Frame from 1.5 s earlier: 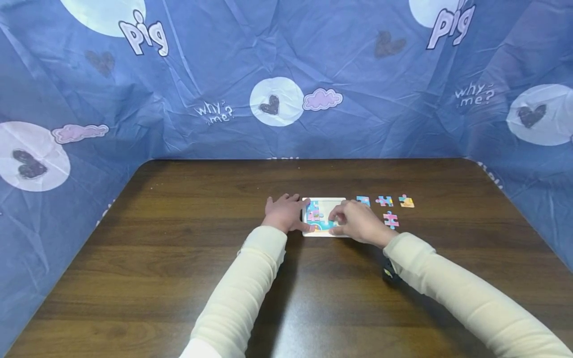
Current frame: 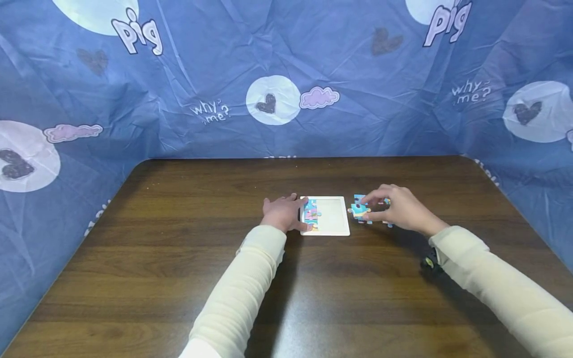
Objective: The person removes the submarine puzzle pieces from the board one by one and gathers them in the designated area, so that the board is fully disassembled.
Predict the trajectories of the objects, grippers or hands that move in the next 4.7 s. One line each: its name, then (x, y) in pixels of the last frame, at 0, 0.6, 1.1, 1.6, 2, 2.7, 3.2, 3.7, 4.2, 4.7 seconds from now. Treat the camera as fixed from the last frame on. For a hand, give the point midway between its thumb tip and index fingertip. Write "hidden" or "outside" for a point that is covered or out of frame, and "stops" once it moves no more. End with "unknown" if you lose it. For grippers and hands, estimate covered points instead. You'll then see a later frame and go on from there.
blue and yellow puzzle piece: (359, 211) (409, 211) (410, 218) stops
right hand: (356, 210) (402, 211) (404, 216) (384, 207) (350, 207) (315, 207) (310, 208) (311, 209) (311, 206) (311, 204)

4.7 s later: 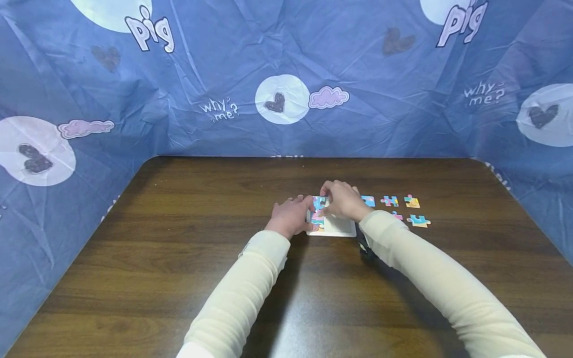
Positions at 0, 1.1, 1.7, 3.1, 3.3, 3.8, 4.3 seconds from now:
blue puzzle piece with pink spots: (320, 203) (329, 209) (332, 210) (369, 217) (374, 227) (373, 237) (375, 238)
right hand: (317, 204) (328, 208) (330, 209) (364, 217) (369, 226) (368, 235) (370, 236)

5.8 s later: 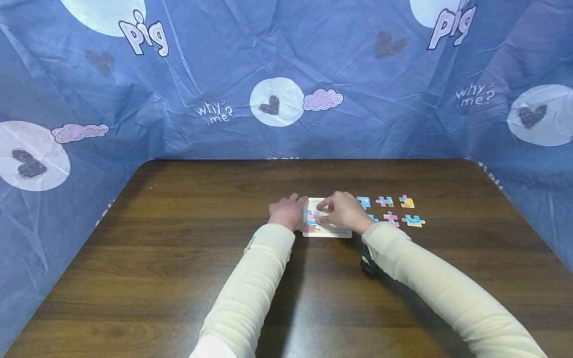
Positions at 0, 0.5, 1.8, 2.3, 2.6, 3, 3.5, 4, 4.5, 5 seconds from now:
pink multicolored puzzle piece: (313, 216) (313, 214) (326, 214) (329, 212) (348, 205) (383, 218) (395, 239) stops
right hand: (313, 213) (312, 214) (325, 214) (326, 212) (345, 206) (377, 220) (388, 238) (385, 233) (340, 221) (314, 224)

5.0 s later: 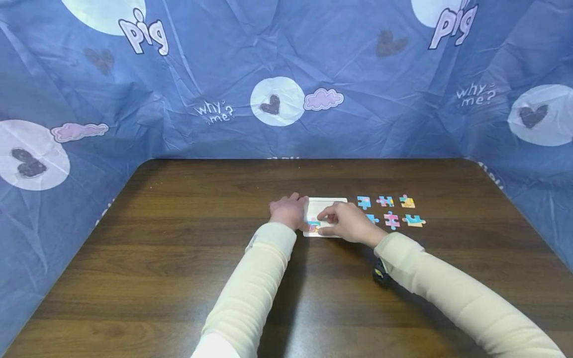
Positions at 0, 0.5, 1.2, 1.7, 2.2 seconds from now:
orange and blue corner puzzle piece: (314, 226) (314, 225) (324, 219) (348, 212) (405, 229)
right hand: (314, 224) (314, 224) (322, 219) (346, 212) (398, 228)

